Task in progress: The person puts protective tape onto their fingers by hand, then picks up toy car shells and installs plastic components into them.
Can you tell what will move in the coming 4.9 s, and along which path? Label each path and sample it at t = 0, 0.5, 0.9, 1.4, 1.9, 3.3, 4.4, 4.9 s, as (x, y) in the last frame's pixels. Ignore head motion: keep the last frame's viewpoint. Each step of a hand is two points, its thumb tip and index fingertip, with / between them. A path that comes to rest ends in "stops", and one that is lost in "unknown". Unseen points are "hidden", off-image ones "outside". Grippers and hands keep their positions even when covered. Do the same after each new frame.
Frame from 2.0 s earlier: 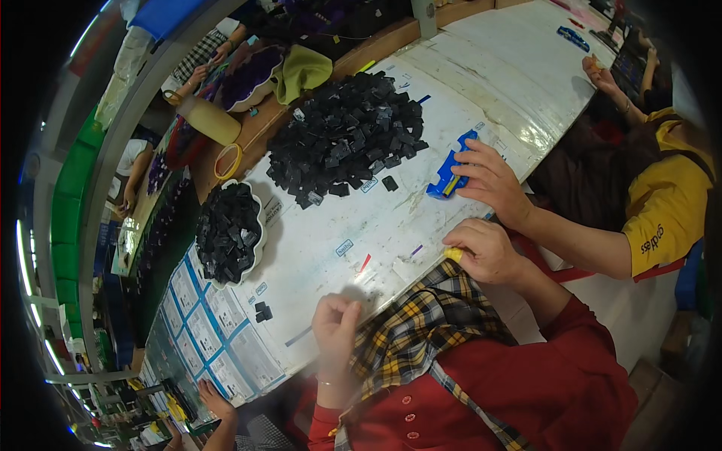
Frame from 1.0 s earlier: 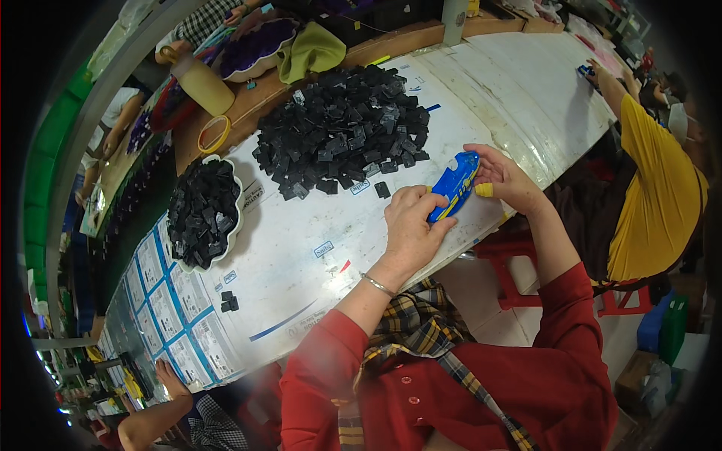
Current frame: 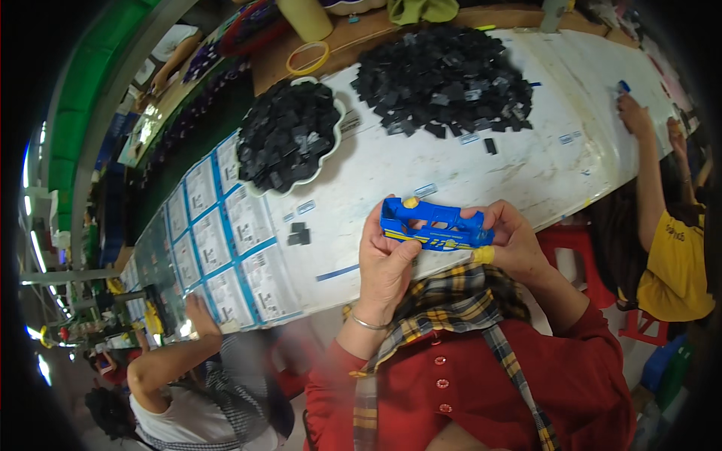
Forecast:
blue toy car shell: (435, 224) (351, 264) (349, 259) (364, 255) (394, 241) (434, 238) (379, 266) (357, 273)
left hand: (422, 244)/(395, 199) (337, 278)/(344, 239) (312, 268)/(346, 240) (333, 247)/(360, 234) (371, 230)/(393, 226) (412, 219)/(427, 218) (347, 260)/(378, 236) (313, 272)/(355, 252)
right hand: (472, 257)/(485, 226) (401, 301)/(400, 282) (409, 297)/(397, 277) (427, 248)/(421, 232) (428, 236)/(421, 222) (441, 215)/(429, 205) (461, 216)/(453, 209) (460, 222)/(452, 215)

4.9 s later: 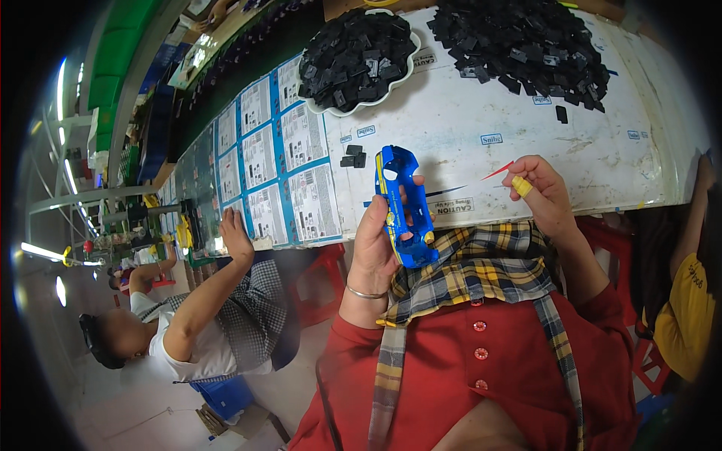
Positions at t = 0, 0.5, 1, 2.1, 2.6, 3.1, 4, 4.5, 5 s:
blue toy car shell: (405, 206) (394, 209) (388, 209) (422, 212) (413, 190) (399, 207) (419, 209) stops
small black plastic piece: (562, 114) (562, 114) (558, 117) (437, 188) (454, 138) (445, 178) hidden hidden hidden
left hand: (359, 197)/(406, 186) (359, 202)/(393, 189) (361, 206)/(387, 184) (403, 206)/(422, 151) (413, 249)/(410, 145) (369, 219)/(401, 175) (385, 188)/(421, 188) (385, 184)/(421, 178) (390, 181)/(421, 179)
right hand: (516, 181)/(510, 172) (578, 146)/(573, 134) (574, 127)/(560, 113) (463, 175)/(449, 179) (470, 135)/(450, 134) (462, 180)/(449, 173) (430, 187)/(421, 179) (429, 194)/(415, 188) (433, 192)/(421, 188)

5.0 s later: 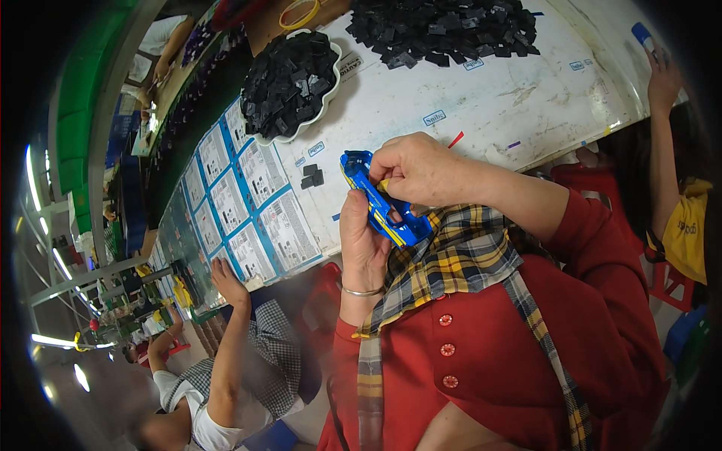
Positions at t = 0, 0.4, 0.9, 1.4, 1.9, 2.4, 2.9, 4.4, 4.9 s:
blue toy car shell: (382, 201) (389, 209) (399, 216) (399, 220) (373, 237) (332, 247) (304, 255) (315, 258) (318, 258)
small black plastic piece: hidden (381, 189) hidden hidden hidden (340, 229) (318, 240) hidden hidden
small black plastic piece: (317, 178) (317, 178) (317, 178) (317, 178) (317, 178) (317, 178) (329, 175) (339, 246) hidden
left hand: (347, 188)/(379, 177) (375, 220)/(375, 184) (411, 246)/(379, 188) (416, 247)/(381, 197) (403, 249)/(372, 205) (355, 261)/(337, 223) (312, 273)/(313, 231) (366, 266)/(319, 256) (372, 259)/(321, 257)
right hand: (391, 186)/(379, 185) (400, 190)/(386, 179) (415, 206)/(401, 189) (413, 208)/(403, 196) (402, 215)/(390, 207) (364, 219)/(352, 211) (357, 179)/(336, 177) (372, 232)/(346, 238) (372, 244)/(348, 251)

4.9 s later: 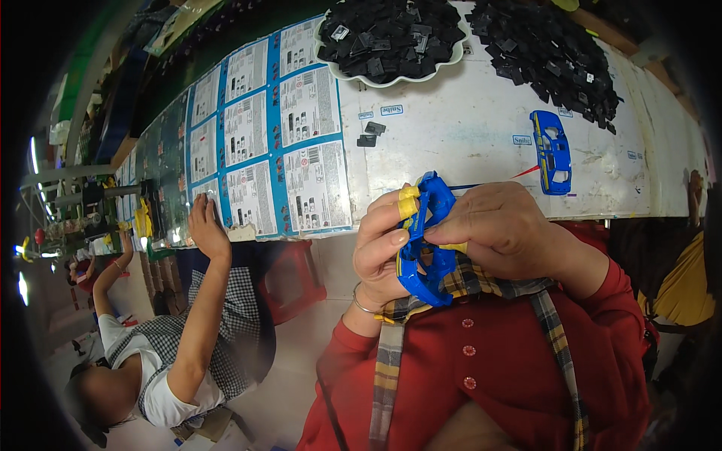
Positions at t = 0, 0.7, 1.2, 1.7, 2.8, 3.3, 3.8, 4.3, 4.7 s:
blue toy car shell: (425, 239) (422, 244) (437, 210) (452, 188) (440, 180) (262, 160) (266, 174) stops
blue toy car shell: (552, 152) (552, 152) (552, 152) (552, 152) (552, 152) (552, 152) (552, 152) (460, 153) (458, 166)
small black plastic piece: hidden hidden hidden (445, 178) (427, 169) hidden hidden hidden hidden
left hand: (446, 254)/(408, 235) (449, 266)/(406, 229) (467, 239)/(422, 181) (482, 210)/(445, 154) (455, 192)/(424, 145) (278, 169)/(238, 162) (457, 170)/(441, 134) (468, 170)/(443, 127) (437, 174)/(437, 147)
right hand: (456, 239)/(438, 239) (465, 259)/(445, 260) (470, 235)/(461, 225) (476, 177)/(460, 172) (461, 172)/(451, 172) (573, 163)/(576, 142) (520, 169)/(516, 146) (542, 114)/(536, 97) (523, 118)/(518, 96)

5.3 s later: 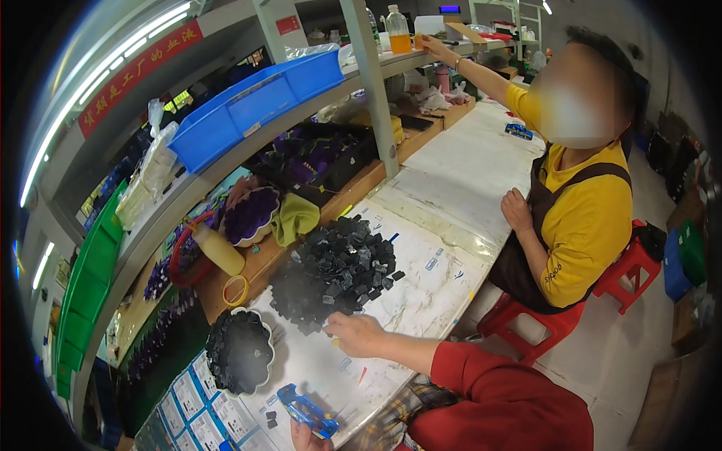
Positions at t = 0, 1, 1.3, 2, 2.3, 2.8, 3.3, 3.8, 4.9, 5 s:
small black plastic piece: hidden hidden hidden hidden hidden hidden hidden (339, 395) (308, 409) (306, 408)
left hand: (298, 423)/(296, 407) (299, 417)/(293, 402) (300, 416)/(293, 407) (290, 422)/(284, 409) (302, 427)/(295, 413) (292, 428)/(286, 413) (296, 434)/(290, 417) (303, 436)/(298, 405) (316, 429)/(305, 405) (331, 432)/(308, 407)
right hand: (340, 339)/(330, 334) (332, 340)/(331, 341) (332, 345)/(326, 345) (339, 360)/(331, 358) (347, 362)/(341, 360) (382, 289)/(377, 279) (355, 415)/(344, 414) (345, 395)/(335, 390) (315, 407)/(308, 406) (319, 406)/(310, 401)

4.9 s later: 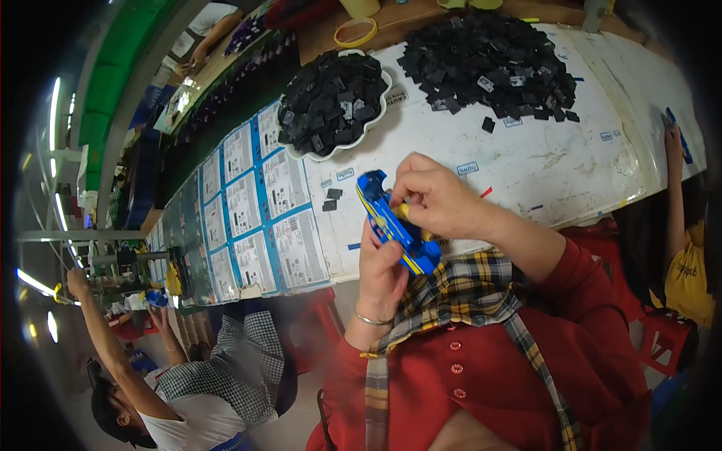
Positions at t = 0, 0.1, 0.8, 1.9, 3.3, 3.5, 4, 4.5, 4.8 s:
blue toy car shell: (397, 223) (402, 227) (404, 252) (345, 262) (384, 271) (389, 273) (393, 274) (386, 276) (382, 278)
small black plastic piece: (394, 207) (394, 204) hidden (342, 251) hidden hidden hidden hidden hidden
small black plastic piece: (334, 194) (334, 194) (334, 194) hidden (395, 258) (397, 267) hidden hidden hidden
left hand: (394, 242)/(390, 200) (412, 255)/(394, 205) (424, 280)/(394, 225) (344, 285)/(340, 243) (404, 280)/(362, 255) (408, 286)/(370, 258) (411, 286)/(372, 259) (398, 290)/(371, 262) (392, 298)/(366, 260)
right hand: (404, 209)/(397, 203) (411, 210)/(404, 197) (409, 236)/(405, 227) (357, 189)/(342, 193) (423, 244)/(400, 248) (425, 254)/(403, 257) (420, 275)/(407, 272) (424, 294)/(413, 290) (420, 299)/(402, 294)

